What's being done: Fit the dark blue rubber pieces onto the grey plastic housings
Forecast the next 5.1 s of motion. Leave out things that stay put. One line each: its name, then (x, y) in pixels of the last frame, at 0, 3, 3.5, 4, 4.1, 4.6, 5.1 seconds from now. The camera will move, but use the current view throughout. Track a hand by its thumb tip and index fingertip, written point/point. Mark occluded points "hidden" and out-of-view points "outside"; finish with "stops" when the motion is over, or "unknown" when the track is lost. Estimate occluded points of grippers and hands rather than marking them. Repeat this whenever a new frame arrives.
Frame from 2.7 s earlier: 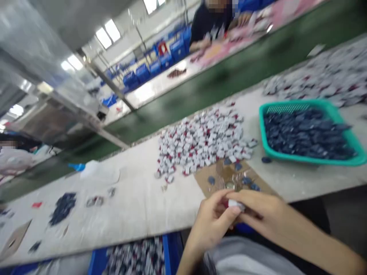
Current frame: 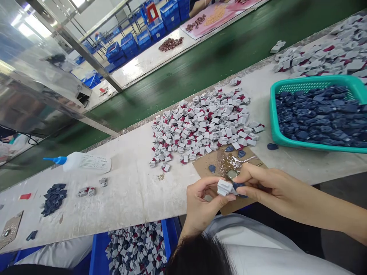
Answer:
grey plastic housing: (278, 47) (152, 172) (154, 173) (120, 238) (146, 207) (200, 193) (214, 195)
dark blue rubber piece: hidden hidden hidden (327, 137) (276, 165) (228, 167) (235, 182)
left hand: (238, 197)/(225, 182) (155, 170)/(152, 167) (155, 174)/(151, 173) (124, 227)/(118, 235) (147, 206)/(143, 210) (207, 192)/(200, 187) (226, 202)/(211, 188)

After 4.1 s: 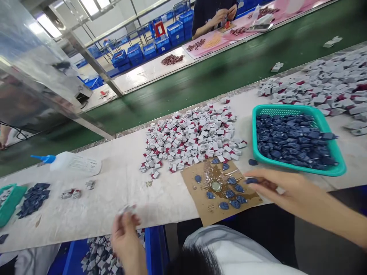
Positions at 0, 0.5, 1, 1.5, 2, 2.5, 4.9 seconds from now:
grey plastic housing: (127, 210) (184, 199) (195, 203) (202, 205) (195, 200) (198, 199) hidden
dark blue rubber piece: (252, 180) (213, 179) (214, 193) (213, 202) (206, 200) (204, 205) hidden
grey plastic housing: (277, 67) (277, 67) (277, 67) (277, 67) (277, 67) (277, 67) (197, 97)
left hand: (131, 211)/(126, 216) (187, 201)/(183, 195) (203, 212)/(192, 197) (214, 216)/(201, 199) (203, 201)/(197, 201) (189, 195)/(198, 199) (201, 88)/(197, 86)
right hand: (251, 185)/(243, 177) (216, 186)/(221, 191) (209, 194)/(217, 194) (208, 205)/(217, 208) (204, 187)/(219, 200) (201, 209)/(217, 217) (288, 144)/(281, 142)

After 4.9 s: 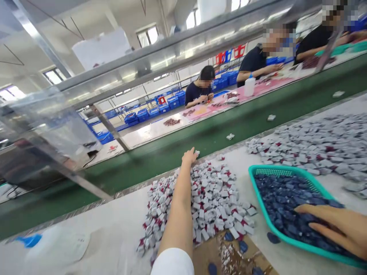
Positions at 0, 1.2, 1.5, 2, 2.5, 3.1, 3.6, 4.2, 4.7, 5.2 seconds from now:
grey plastic housing: (196, 154) outside outside outside outside outside outside outside hidden hidden
left hand: (199, 148)/(195, 146) outside outside/(183, 265) outside outside outside outside outside unknown
right hand: (302, 212)/(293, 207) outside/(256, 270) outside outside outside outside outside outside unknown

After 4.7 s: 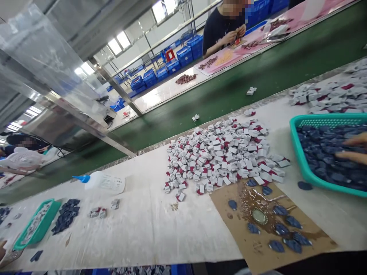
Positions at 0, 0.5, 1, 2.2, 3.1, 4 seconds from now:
grey plastic housing: (196, 118) (196, 118) (185, 118) (237, 251) (249, 245) (252, 254)
dark blue rubber piece: hidden hidden hidden (265, 233) (265, 251) (266, 274)

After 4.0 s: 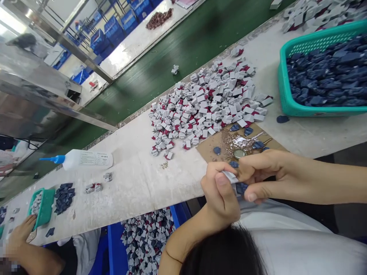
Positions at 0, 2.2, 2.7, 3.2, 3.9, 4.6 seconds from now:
grey plastic housing: (175, 70) (143, 90) (131, 107) (179, 154) (211, 166) (214, 168)
dark blue rubber piece: hidden hidden hidden (306, 86) (242, 150) (240, 156)
left hand: (219, 175)/(233, 171) (144, 83)/(141, 82) (133, 99)/(135, 102) (183, 154)/(180, 151) (221, 166)/(212, 166) (224, 171)/(214, 166)

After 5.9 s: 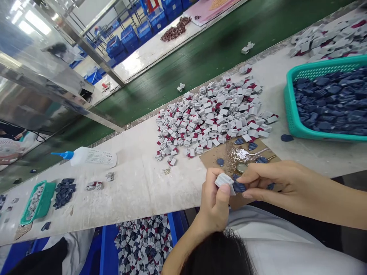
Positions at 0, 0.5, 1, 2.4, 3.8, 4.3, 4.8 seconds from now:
grey plastic housing: (225, 182) (228, 180) (228, 182) (156, 156) (146, 151) (146, 150) (141, 150)
dark blue rubber piece: (239, 186) (241, 185) (236, 190) (161, 155) (150, 151) (149, 151) (145, 150)
left hand: (226, 182)/(227, 183) (234, 180)/(230, 178) (219, 173)/(234, 178) (153, 147)/(159, 150) (140, 142)/(149, 147) (139, 142)/(149, 147) (137, 142)/(144, 146)
right hand: (241, 193)/(240, 189) (240, 191)/(248, 195) (242, 193)/(246, 199) (167, 104)/(173, 106) (215, 61)/(220, 60) (241, 44)/(244, 43) unknown

